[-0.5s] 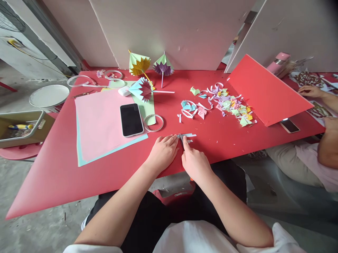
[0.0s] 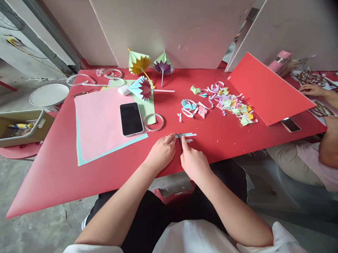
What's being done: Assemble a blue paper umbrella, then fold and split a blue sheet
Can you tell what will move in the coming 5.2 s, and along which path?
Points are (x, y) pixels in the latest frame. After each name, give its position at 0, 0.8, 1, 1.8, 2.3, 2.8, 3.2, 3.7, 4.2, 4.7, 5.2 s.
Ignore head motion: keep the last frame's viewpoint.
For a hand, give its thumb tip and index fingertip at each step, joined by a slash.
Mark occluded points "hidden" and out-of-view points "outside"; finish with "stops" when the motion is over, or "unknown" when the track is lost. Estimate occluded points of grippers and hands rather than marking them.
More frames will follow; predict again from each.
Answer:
orange utility knife: (186, 158) hidden hidden (199, 163) (205, 154) hidden hidden hidden hidden (214, 130) (215, 129)
light blue paper strip: (185, 135) (184, 135) (184, 134) (184, 135) (187, 134) (184, 135) (184, 135) (186, 135) (186, 135) (176, 135) (175, 135)
left hand: (173, 144)/(178, 140) (171, 144)/(178, 138) (171, 145)/(178, 138) (169, 139)/(169, 141) (179, 137)/(186, 137) (162, 127)/(166, 128) (154, 125)/(158, 125) (181, 139)/(187, 134) (181, 141)/(187, 135) (172, 135)/(175, 128) (162, 124)/(162, 127)
right hand: (185, 154)/(184, 137) (184, 156)/(183, 138) (184, 156)/(183, 138) (196, 156)/(194, 139) (196, 151)/(195, 135) (196, 152)/(194, 136) (196, 153)/(195, 137) (196, 153)/(194, 137) (200, 159)/(197, 142) (206, 133)/(208, 123) (178, 134)/(175, 134)

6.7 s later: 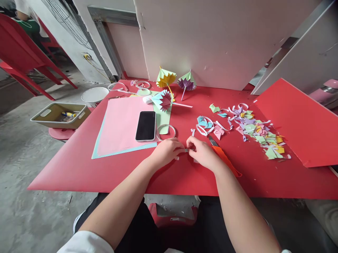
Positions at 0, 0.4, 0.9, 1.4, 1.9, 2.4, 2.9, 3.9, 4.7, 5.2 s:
light blue paper strip: (186, 150) (187, 138) (191, 134) (192, 132) (191, 130) (192, 130) (191, 129) (195, 131) (197, 145) (205, 167)
left hand: (183, 149)/(184, 154) (183, 134)/(184, 139) (187, 139)/(185, 139) (193, 140)/(192, 144) (191, 137)/(192, 142) (192, 137)/(194, 140) (193, 138)/(194, 139) (192, 138)/(193, 141) (182, 144)/(194, 143) (194, 154)/(201, 157)
right hand: (192, 150)/(190, 149) (197, 137)/(195, 137) (207, 131)/(205, 127) (201, 137)/(200, 135) (198, 141)/(194, 140) (199, 140)/(194, 139) (201, 140)/(194, 139) (230, 127)/(228, 127) (211, 132)/(204, 135) (202, 152)/(198, 142)

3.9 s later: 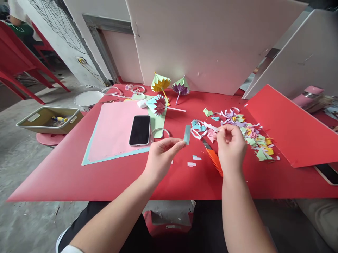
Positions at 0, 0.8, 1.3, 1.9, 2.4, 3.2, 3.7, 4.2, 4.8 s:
light blue paper strip: (187, 135) (189, 149) (196, 170) (190, 150) (188, 150) (178, 128) (171, 114) (171, 134) (176, 118)
blue paper umbrella: (158, 105) (158, 105) (158, 105) (158, 105) (158, 105) (156, 103) (137, 128) (137, 132) (136, 137)
left hand: (185, 142)/(185, 145) (175, 148)/(186, 147) (187, 158)/(193, 161) (189, 148)/(182, 136) (184, 148)/(184, 137) (149, 119)/(149, 115) (116, 106)/(131, 109) unknown
right hand: (220, 131)/(219, 131) (202, 136)/(196, 139) (194, 156)/(190, 146) (199, 138)/(198, 131) (197, 144)/(196, 147) (178, 113)/(177, 98) (168, 143)/(176, 121) (177, 140)/(180, 132) (161, 143)/(179, 123)

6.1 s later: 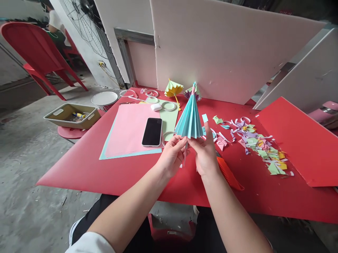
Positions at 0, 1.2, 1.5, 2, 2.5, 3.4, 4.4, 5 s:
light blue paper strip: (205, 119) (187, 135) (184, 134) (182, 133) (183, 133) (190, 143) (195, 145) (196, 143)
blue paper umbrella: (189, 121) (173, 111) (171, 110) (170, 107) (170, 104) (195, 114) (194, 112) (194, 115)
left hand: (187, 138)/(184, 140) (174, 129)/(173, 128) (172, 128)/(170, 128) (171, 127)/(168, 128) (171, 126)/(167, 127) (184, 137)/(181, 135) stops
right hand: (189, 138)/(207, 122) (195, 137)/(196, 137) (192, 139)/(193, 137) (190, 141)/(190, 134) (190, 145)/(191, 131) (193, 145)/(190, 145) (199, 148)/(198, 140) (198, 148)/(202, 143)

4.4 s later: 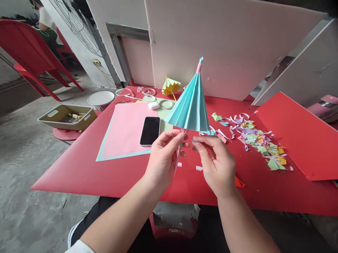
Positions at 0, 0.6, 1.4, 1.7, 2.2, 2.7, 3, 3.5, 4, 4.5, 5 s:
light blue paper strip: (194, 143) (195, 141) (192, 142) (192, 140) (195, 141) (191, 135) (193, 136) (198, 135) (198, 137) (204, 140) (260, 147)
blue paper umbrella: (192, 108) (192, 111) (185, 111) (186, 111) (184, 109) (179, 110) (181, 110) (187, 116) (187, 117) (191, 113) (192, 106)
left hand: (183, 134)/(181, 134) (185, 134)/(179, 135) (182, 133)/(175, 134) (183, 134)/(176, 134) (184, 134)/(177, 135) (178, 133)/(174, 135) (181, 133)/(174, 134) (184, 138)/(186, 138) (188, 138)/(189, 141) (190, 144)/(193, 144) (184, 141)/(181, 138)
right hand: (199, 146)/(197, 138) (197, 146)/(201, 141) (196, 143)/(199, 136) (194, 144)/(197, 139) (198, 142)/(203, 133) (199, 141)/(200, 136) (196, 143)/(195, 139) (202, 146)/(199, 140) (208, 148)/(211, 139) (209, 144)/(210, 138) (257, 154)/(263, 152)

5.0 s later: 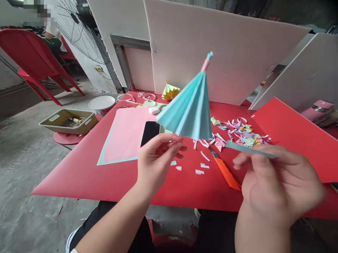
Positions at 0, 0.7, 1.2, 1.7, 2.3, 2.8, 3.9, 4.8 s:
light blue paper strip: (251, 150) (200, 146) (200, 146) (208, 143) (205, 149) hidden (188, 141) (175, 141)
blue paper umbrella: (190, 112) (203, 115) (197, 109) (201, 117) (194, 120) (186, 113) (209, 109) (200, 117)
left hand: (183, 145)/(180, 143) (190, 151)/(186, 146) (188, 146)/(180, 146) (192, 145)/(197, 153) (196, 148)/(202, 154) (183, 141)/(186, 144) (192, 144)/(191, 146) (179, 141)/(182, 143)
right hand: (249, 156)/(254, 155) (200, 146)/(195, 152) (198, 145)/(194, 147) (198, 144)/(196, 146) (194, 143)/(188, 146) (180, 152)/(180, 144) (200, 139)/(198, 142) (196, 140)/(194, 133)

